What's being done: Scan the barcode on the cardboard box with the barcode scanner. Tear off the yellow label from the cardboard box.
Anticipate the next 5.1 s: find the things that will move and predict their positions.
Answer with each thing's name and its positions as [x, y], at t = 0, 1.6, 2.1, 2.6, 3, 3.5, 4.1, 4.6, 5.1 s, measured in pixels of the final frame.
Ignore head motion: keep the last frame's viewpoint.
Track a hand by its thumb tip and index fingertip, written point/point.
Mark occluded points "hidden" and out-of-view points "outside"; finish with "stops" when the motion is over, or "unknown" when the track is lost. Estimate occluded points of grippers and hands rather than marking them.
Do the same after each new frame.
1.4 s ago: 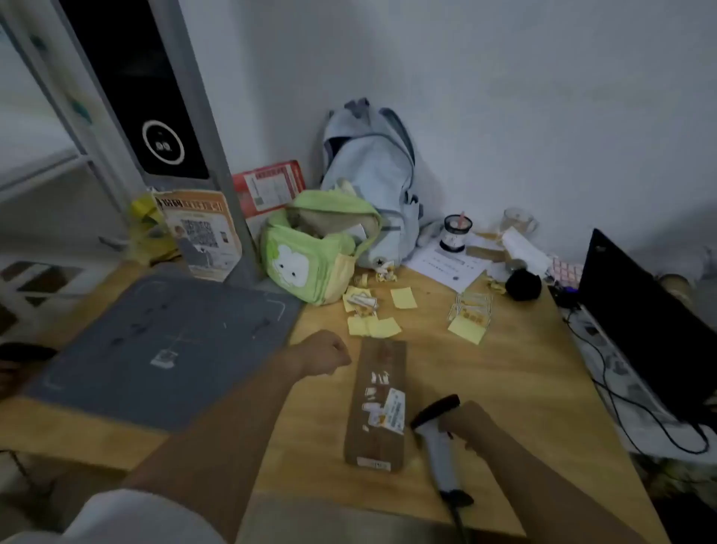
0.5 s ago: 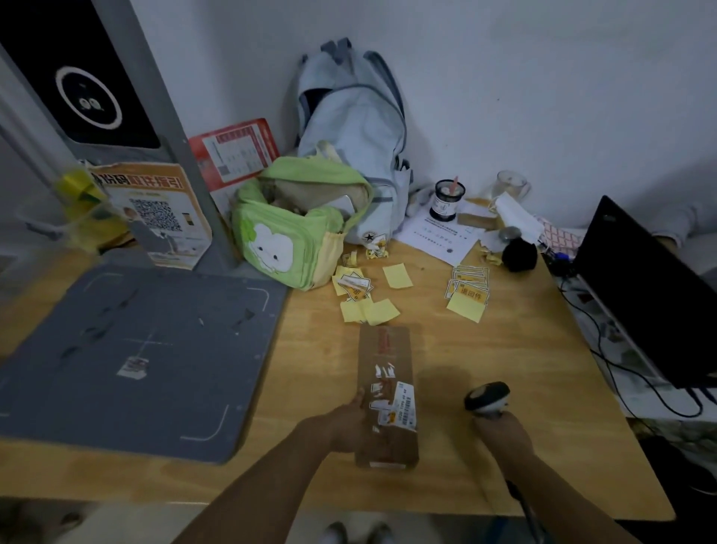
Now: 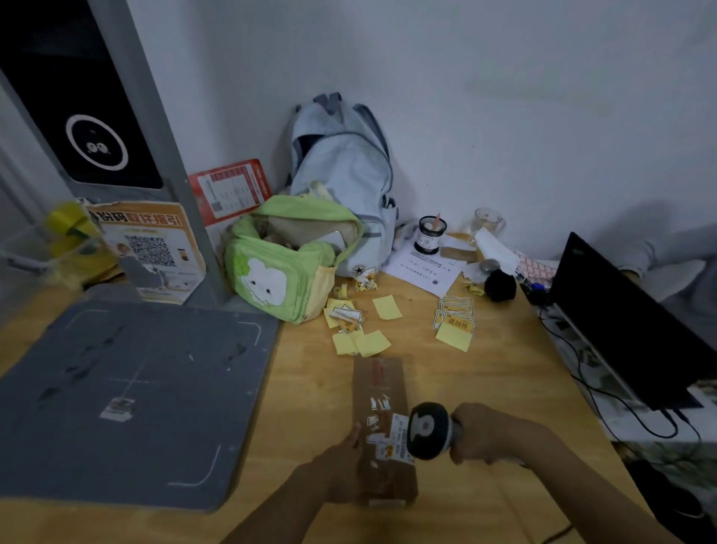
handheld barcode scanner: [446, 433] hidden hidden [455, 450] stops

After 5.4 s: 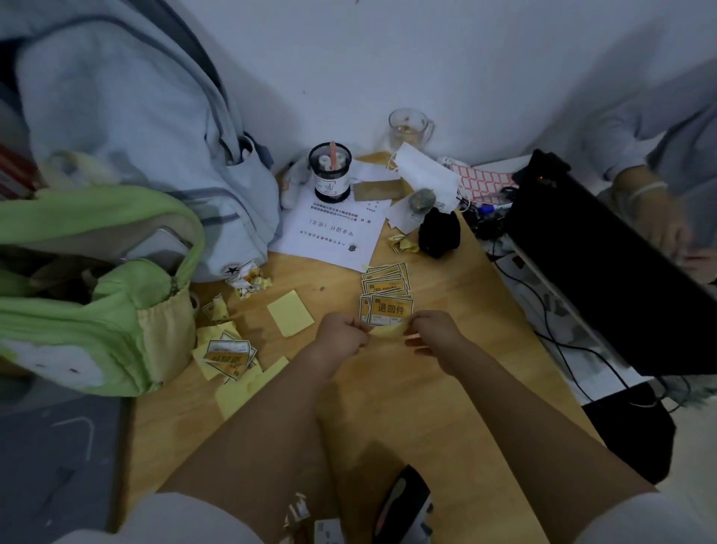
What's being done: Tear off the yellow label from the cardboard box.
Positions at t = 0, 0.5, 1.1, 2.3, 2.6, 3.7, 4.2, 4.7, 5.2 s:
yellow printed label: [389, 329] [360, 321] [228, 322] hidden hidden hidden outside hidden hidden
pale yellow backing paper: hidden hidden hidden hidden [212, 144] [387, 184] hidden hidden hidden
left hand: [365, 344]/[371, 335] [316, 318]/[344, 308] [150, 321]/[138, 281] unknown
right hand: [409, 328]/[397, 326] [384, 315]/[383, 313] [278, 287]/[218, 332] unknown

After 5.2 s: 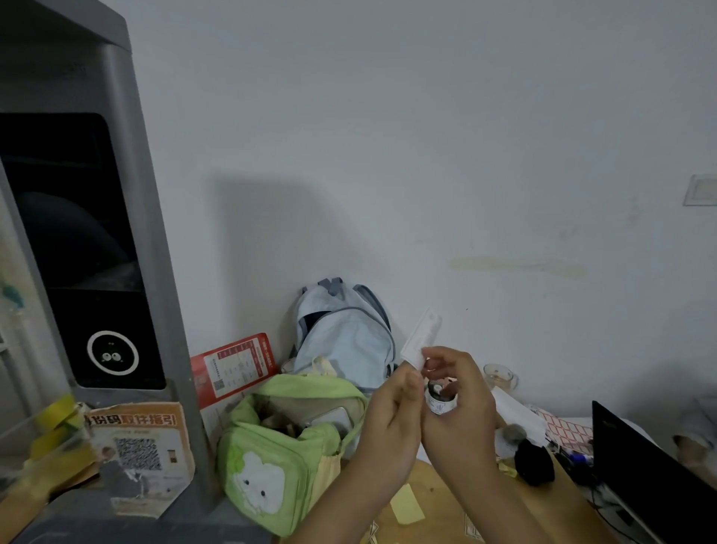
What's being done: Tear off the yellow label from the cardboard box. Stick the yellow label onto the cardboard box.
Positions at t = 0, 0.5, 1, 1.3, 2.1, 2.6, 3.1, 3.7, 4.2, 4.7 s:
yellow printed label: [419, 343] [415, 363] [406, 401] [418, 451] outside outside outside outside outside outside
left hand: [421, 364]/[448, 378] [388, 366]/[378, 345] [377, 395]/[375, 406] [388, 452]/[389, 447] outside outside outside outside outside outside
right hand: [407, 378]/[421, 353] [438, 373]/[433, 364] [440, 417]/[447, 422] [449, 469]/[444, 456] outside outside outside outside outside outside

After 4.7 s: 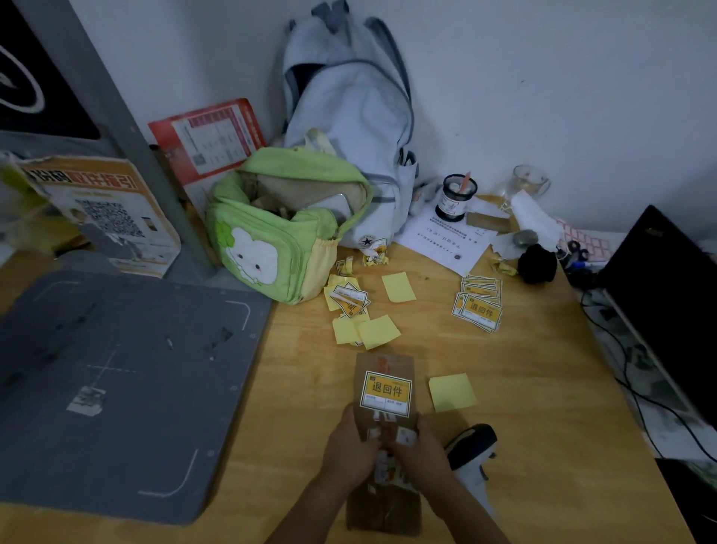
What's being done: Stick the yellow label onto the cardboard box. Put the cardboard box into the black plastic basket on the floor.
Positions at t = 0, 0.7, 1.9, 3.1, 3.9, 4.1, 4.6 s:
long brown cardboard box: [384, 441] [417, 280] hidden hidden hidden hidden hidden
yellow printed label: [387, 394] [406, 219] outside hidden hidden hidden hidden
left hand: [386, 431]/[374, 404] [407, 269]/[397, 229] outside unknown
right hand: [382, 437]/[395, 416] [406, 277]/[409, 243] outside unknown

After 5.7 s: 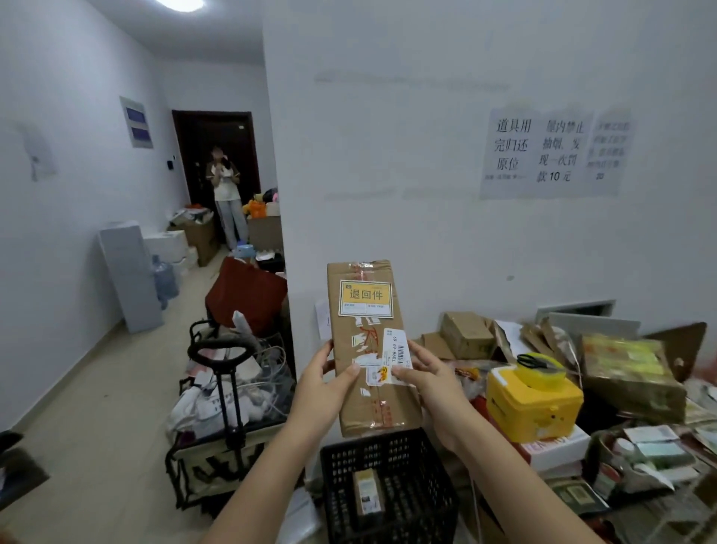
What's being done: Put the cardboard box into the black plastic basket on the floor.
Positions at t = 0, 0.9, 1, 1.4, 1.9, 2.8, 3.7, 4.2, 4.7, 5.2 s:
long brown cardboard box: [372, 347] [346, 293] [346, 293] [344, 298] [348, 318] [355, 405] [355, 476] [358, 496] [359, 504] [353, 483]
yellow printed label: [365, 298] [342, 266] [343, 268] [341, 274] [344, 300] [349, 387] [349, 458] [352, 479] [355, 491] [345, 471]
left hand: [358, 360]/[352, 336] [336, 297]/[334, 285] [336, 297]/[335, 285] [338, 301]/[335, 293] [343, 328]/[339, 319] [350, 409]/[343, 410] [346, 478]/[342, 483] [362, 504]/[356, 504] [370, 515]/[362, 518] [362, 501]/[354, 497]
right hand: [394, 371]/[398, 336] [357, 305]/[359, 290] [355, 305]/[359, 290] [353, 307]/[354, 292] [358, 325]/[354, 311] [366, 417]/[364, 409] [368, 483]/[364, 476] [376, 518]/[370, 502] [364, 506]/[364, 507] [368, 501]/[364, 489]

